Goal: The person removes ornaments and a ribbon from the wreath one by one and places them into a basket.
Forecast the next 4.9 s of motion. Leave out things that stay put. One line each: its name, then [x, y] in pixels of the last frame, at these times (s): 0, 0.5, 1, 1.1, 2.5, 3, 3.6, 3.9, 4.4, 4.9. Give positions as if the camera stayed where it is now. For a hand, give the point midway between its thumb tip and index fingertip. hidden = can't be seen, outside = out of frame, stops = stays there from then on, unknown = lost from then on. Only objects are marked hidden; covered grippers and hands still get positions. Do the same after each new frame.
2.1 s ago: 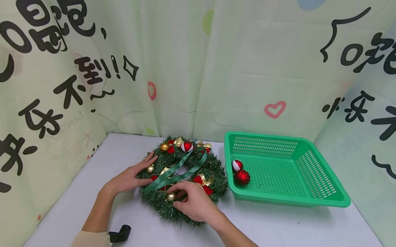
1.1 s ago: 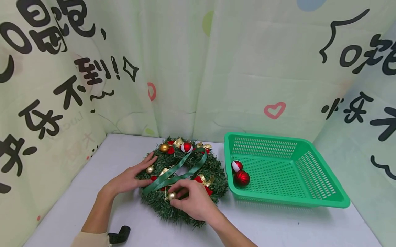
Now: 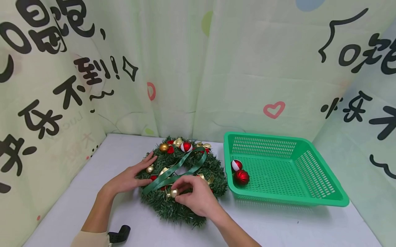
small pale gold ball ornament: [174, 193] [180, 187] [188, 179] [191, 177] [226, 159] [237, 157] [243, 159] [241, 161] [235, 167] [235, 173]
right hand: [179, 192] [185, 187] [194, 179] [196, 177] [230, 159] [240, 156] [245, 157] [244, 159] stops

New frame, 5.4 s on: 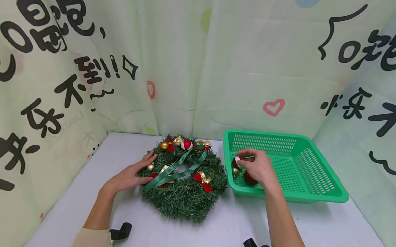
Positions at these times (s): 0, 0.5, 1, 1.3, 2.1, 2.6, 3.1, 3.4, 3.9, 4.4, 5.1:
right hand: [241, 157] [237, 157] [232, 156] [226, 157] [204, 161] [186, 161] [174, 160] [168, 160] [162, 162] [160, 165] [157, 166]

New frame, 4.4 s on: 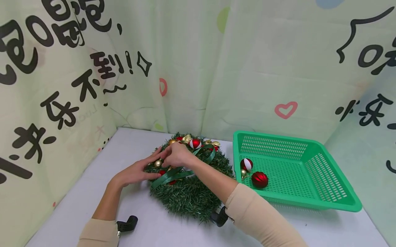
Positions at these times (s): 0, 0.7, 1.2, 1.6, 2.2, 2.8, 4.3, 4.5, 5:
small pale gold ball ornament: [158, 163] [158, 164] [159, 163] [159, 163] [160, 162] [162, 159] [175, 157] [178, 157] [189, 157]
right hand: [168, 162] [165, 163] [166, 163] [165, 164] [167, 164] [169, 162] [181, 156] [185, 157] [195, 157]

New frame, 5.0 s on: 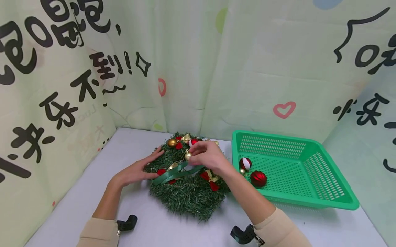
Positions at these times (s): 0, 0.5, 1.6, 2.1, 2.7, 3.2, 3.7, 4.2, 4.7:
small pale gold ball ornament: [188, 156] [199, 155] [223, 157] [236, 159] [244, 161] [250, 163] [253, 163] [253, 163] [247, 176]
right hand: [194, 157] [205, 156] [229, 158] [240, 159] [248, 160] [253, 163] [256, 163] stops

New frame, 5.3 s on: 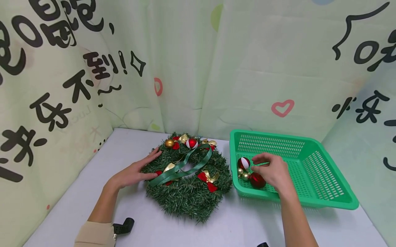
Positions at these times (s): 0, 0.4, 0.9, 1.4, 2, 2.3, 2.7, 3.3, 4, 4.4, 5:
right hand: [255, 163] [250, 161] [240, 150] [223, 142] [205, 131] [201, 129] [197, 132] [196, 137] [195, 143] stops

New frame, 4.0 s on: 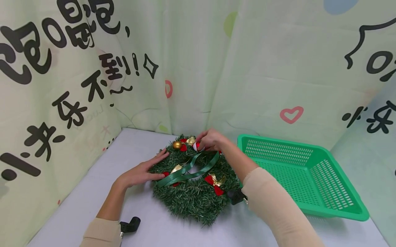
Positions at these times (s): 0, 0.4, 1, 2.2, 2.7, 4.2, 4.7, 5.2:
red and white ball ornament: [198, 146] [197, 147] [198, 145] [202, 140] [205, 140] [216, 145] [222, 148] [230, 151]
right hand: [202, 145] [201, 146] [202, 144] [207, 139] [210, 139] [222, 144] [228, 146] [235, 150]

